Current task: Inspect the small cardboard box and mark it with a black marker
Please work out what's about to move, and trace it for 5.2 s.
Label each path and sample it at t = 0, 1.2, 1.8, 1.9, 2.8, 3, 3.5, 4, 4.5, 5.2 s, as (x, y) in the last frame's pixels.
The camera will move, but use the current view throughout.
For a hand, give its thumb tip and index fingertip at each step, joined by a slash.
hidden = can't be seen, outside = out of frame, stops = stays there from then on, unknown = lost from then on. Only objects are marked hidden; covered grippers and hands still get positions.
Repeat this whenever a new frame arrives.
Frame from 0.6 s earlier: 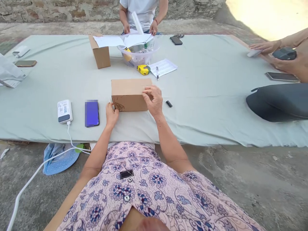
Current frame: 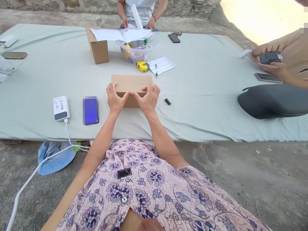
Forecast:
small cardboard box with black scribbles: (132, 90) (131, 90) (136, 85) (139, 86) (130, 88) (128, 89) (133, 92) (136, 89) (132, 92) (140, 94)
left hand: (131, 92)/(117, 82) (126, 92)/(113, 84) (111, 98)/(109, 93) (113, 98)/(114, 95) (141, 113)/(119, 87) (141, 112)/(118, 89) (140, 121)/(124, 93) (132, 109)/(125, 93) (139, 125)/(122, 91) (138, 119)/(135, 99)
right hand: (131, 93)/(141, 89) (151, 97)/(148, 91) (159, 98)/(157, 95) (160, 98)/(158, 95) (136, 108)/(138, 105) (136, 110)/(135, 106) (139, 112)/(158, 87) (150, 103)/(150, 102) (135, 116)/(158, 85) (142, 111)/(168, 82)

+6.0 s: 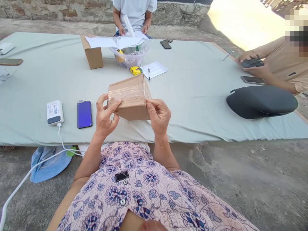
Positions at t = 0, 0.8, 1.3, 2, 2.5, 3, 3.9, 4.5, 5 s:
small cardboard box with black scribbles: (129, 98) (129, 103) (134, 107) (126, 101) (127, 96) (129, 96) (128, 96) stops
left hand: (114, 113)/(120, 101) (129, 123)/(112, 106) (138, 134)/(122, 109) (115, 115)/(106, 96) (95, 99)/(103, 99) (97, 97)/(105, 99) (124, 97)/(108, 90) (112, 97)/(107, 90) (108, 101)/(109, 99)
right hand: (148, 103)/(145, 102) (130, 118)/(130, 118) (130, 121)/(148, 90) (162, 101)/(160, 90) unknown

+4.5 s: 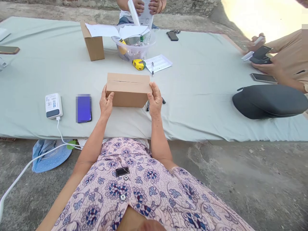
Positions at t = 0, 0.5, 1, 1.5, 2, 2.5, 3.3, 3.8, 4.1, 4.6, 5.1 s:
small cardboard box with black scribbles: (128, 90) (128, 89) (128, 88) (128, 87) (125, 84) (125, 92) (125, 91) (124, 90) (125, 90) (125, 90) (128, 90)
left hand: (112, 91)/(108, 84) (108, 95)/(109, 93) (107, 101)/(109, 99) (108, 104)/(109, 102) (104, 100)/(106, 98) (112, 98)/(105, 94) (113, 97)/(105, 92) (105, 99)/(104, 99) (105, 103)/(105, 103) (104, 108)/(105, 108) (103, 103)/(104, 102)
right hand: (149, 92)/(150, 82) (148, 94)/(147, 87) (146, 99)/(144, 92) (144, 104)/(142, 99) (146, 99)/(146, 94) (135, 97)/(143, 97) (144, 95)/(145, 95) (144, 98)/(143, 98) (143, 100)/(142, 102) (140, 106)/(140, 105) (147, 102)/(148, 98)

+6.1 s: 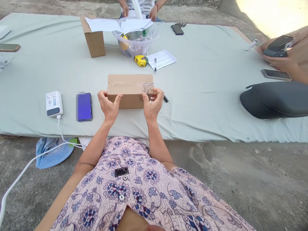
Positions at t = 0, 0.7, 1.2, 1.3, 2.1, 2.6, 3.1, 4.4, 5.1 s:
small cardboard box with black scribbles: (130, 91) (129, 88) (127, 88) (125, 86) (125, 81) (124, 81) (127, 81) (132, 79) (132, 79)
black marker: (158, 99) (158, 99) (158, 99) (158, 99) (157, 102) (156, 103) (162, 91) (139, 97) (148, 103)
left hand: (121, 94)/(107, 94) (105, 93)/(104, 97) (105, 105)/(107, 103) (107, 106)/(109, 103) (110, 99)/(112, 100) (113, 104)/(112, 98) (115, 107)/(116, 100) (117, 106)/(119, 107) (109, 104)/(111, 103)
right hand: (143, 92)/(151, 90) (147, 96)/(147, 96) (146, 103)/(144, 100) (148, 101)/(146, 97) (143, 83)/(138, 81) (156, 99)/(156, 95) (161, 97)/(165, 89) (142, 94)/(140, 93) (147, 98)/(144, 101)

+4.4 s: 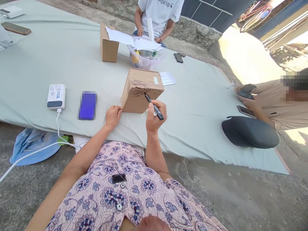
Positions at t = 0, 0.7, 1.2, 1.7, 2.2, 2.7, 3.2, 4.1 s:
black marker: (154, 107) (156, 113) (155, 111) (156, 112) (158, 113) (159, 115) stops
smartphone with purple-blue screen: (88, 105) (88, 105) (87, 103) (95, 107) (99, 107) (127, 105) (133, 105) hidden
left hand: (119, 110)/(121, 111) (114, 106)/(115, 106) (84, 102)/(81, 105) (89, 105)/(88, 106) (94, 104)/(91, 102) (119, 106)/(114, 104) (124, 106)/(120, 105) unknown
right hand: (152, 104)/(150, 103) (154, 109)/(150, 111) (150, 112)/(153, 108) (150, 112)/(155, 109) (158, 109)/(159, 105) (132, 129)/(129, 112) (130, 130)/(129, 119) (149, 110)/(148, 110)

